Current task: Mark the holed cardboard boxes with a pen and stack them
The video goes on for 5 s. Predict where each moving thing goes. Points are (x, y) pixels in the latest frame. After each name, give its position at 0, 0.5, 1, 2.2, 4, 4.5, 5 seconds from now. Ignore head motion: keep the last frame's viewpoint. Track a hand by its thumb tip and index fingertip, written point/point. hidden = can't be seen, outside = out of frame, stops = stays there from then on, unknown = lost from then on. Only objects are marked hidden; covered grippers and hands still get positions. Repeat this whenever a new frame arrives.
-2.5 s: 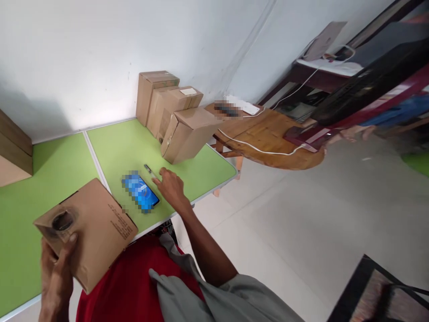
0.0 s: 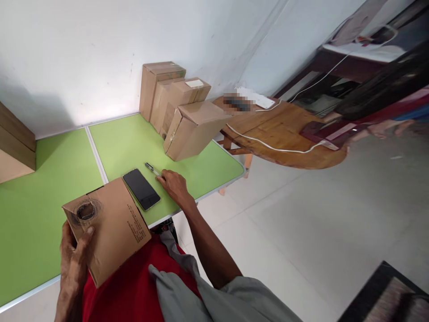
flat cardboard box with round hole and printed text: (109, 230) (109, 231) (104, 236) (106, 233) (125, 202) (108, 216) (89, 232)
black and clear pen: (156, 173) (154, 176) (154, 182) stops
smartphone: (141, 189) (141, 189) (141, 189) (141, 189) (97, 227) (91, 235) (106, 229)
left hand: (92, 222)/(82, 214) (92, 223)/(85, 216) (83, 230)/(79, 218) (58, 234)/(77, 211) (98, 233)/(86, 215) unknown
right hand: (158, 178)/(161, 181) (155, 180)/(157, 183) (122, 215)/(124, 203) (121, 219)/(121, 203) (104, 260)/(98, 230) (98, 275)/(97, 248) (112, 259)/(107, 236)

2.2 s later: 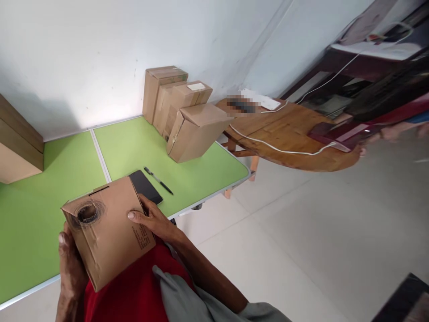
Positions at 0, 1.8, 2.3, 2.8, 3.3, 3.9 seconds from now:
flat cardboard box with round hole and printed text: (109, 231) (128, 202) (111, 215) (93, 230) (80, 226) (104, 226)
smartphone: (147, 187) (103, 220) (98, 228) (111, 222) (146, 199) (147, 198)
left hand: (64, 229)/(82, 209) (101, 230)/(90, 214) unknown
right hand: (124, 217)/(124, 202) (107, 253)/(102, 226) (102, 268)/(101, 244) (114, 253)/(110, 232) (146, 199)/(150, 205) (149, 195)/(151, 195)

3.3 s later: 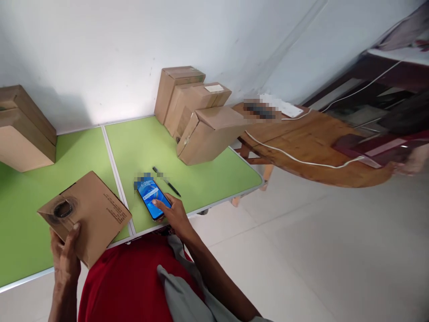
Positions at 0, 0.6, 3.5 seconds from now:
flat cardboard box with round hole and printed text: (86, 217) (110, 219) hidden
taped cardboard box with torn corner: (210, 134) (210, 134) (226, 125)
left hand: (79, 221)/(68, 216) (97, 218)/(88, 208) unknown
right hand: (152, 197)/(156, 204) (156, 194)/(157, 194) (261, 127)/(232, 125)

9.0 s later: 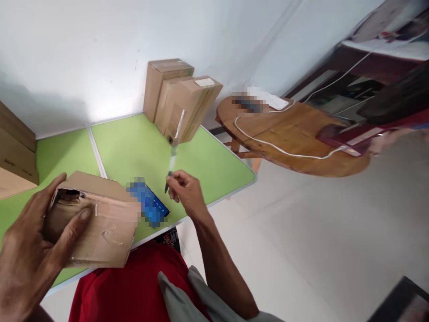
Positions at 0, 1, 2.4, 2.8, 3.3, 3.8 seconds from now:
taped cardboard box with torn corner: (94, 222) (91, 223) hidden (82, 225) (71, 233) (57, 243)
black and clear pen: (171, 170) (149, 211) (157, 183) stops
smartphone: (149, 203) (149, 203) (145, 201) (158, 222) (66, 305) (75, 286)
left hand: (88, 208)/(67, 177) (91, 220)/(73, 178) unknown
right hand: (162, 176)/(167, 184) (92, 218)/(89, 225) (142, 221)/(151, 203) (161, 225)/(156, 214) outside/(75, 234) (125, 274)/(89, 225)

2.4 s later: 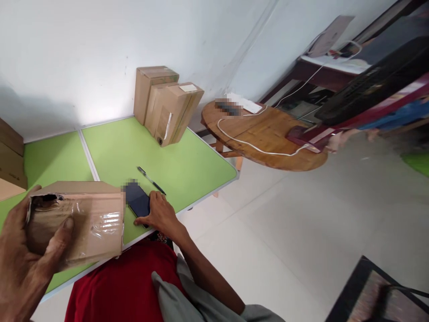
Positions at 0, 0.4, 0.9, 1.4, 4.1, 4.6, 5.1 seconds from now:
taped cardboard box with torn corner: hidden (76, 228) (64, 237) (48, 249) outside hidden hidden
smartphone: (139, 202) (152, 219) (76, 274) (83, 263) (147, 198) stops
right hand: (137, 222)/(145, 204) (155, 222)/(150, 214) (108, 315)/(74, 230) (123, 258)/(86, 222) (5, 309)/outside (13, 232)/(17, 191) (160, 91)/(170, 78)

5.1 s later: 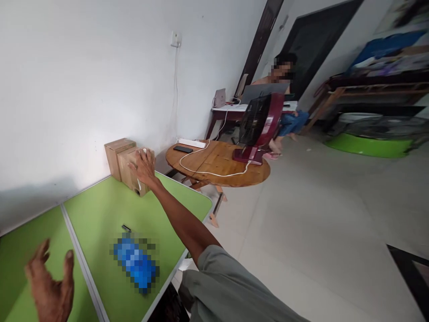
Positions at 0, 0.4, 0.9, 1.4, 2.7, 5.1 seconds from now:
narrow cardboard box with white label: (141, 173) (149, 190) (133, 202) (97, 234) (99, 253) outside
black and clear pen: (129, 231) (129, 231) (129, 231) (129, 231) (129, 231) (138, 236)
left hand: (81, 241)/(58, 230) (113, 186)/(121, 197) (121, 200)/(131, 201) (89, 254)/(65, 230) (97, 282)/(71, 262) (66, 314)/(48, 282)
right hand: (128, 163)/(133, 152) (162, 160)/(161, 158) (144, 192)/(137, 185) (104, 251)/(104, 220) (76, 302)/(86, 259) (146, 245)/(147, 244)

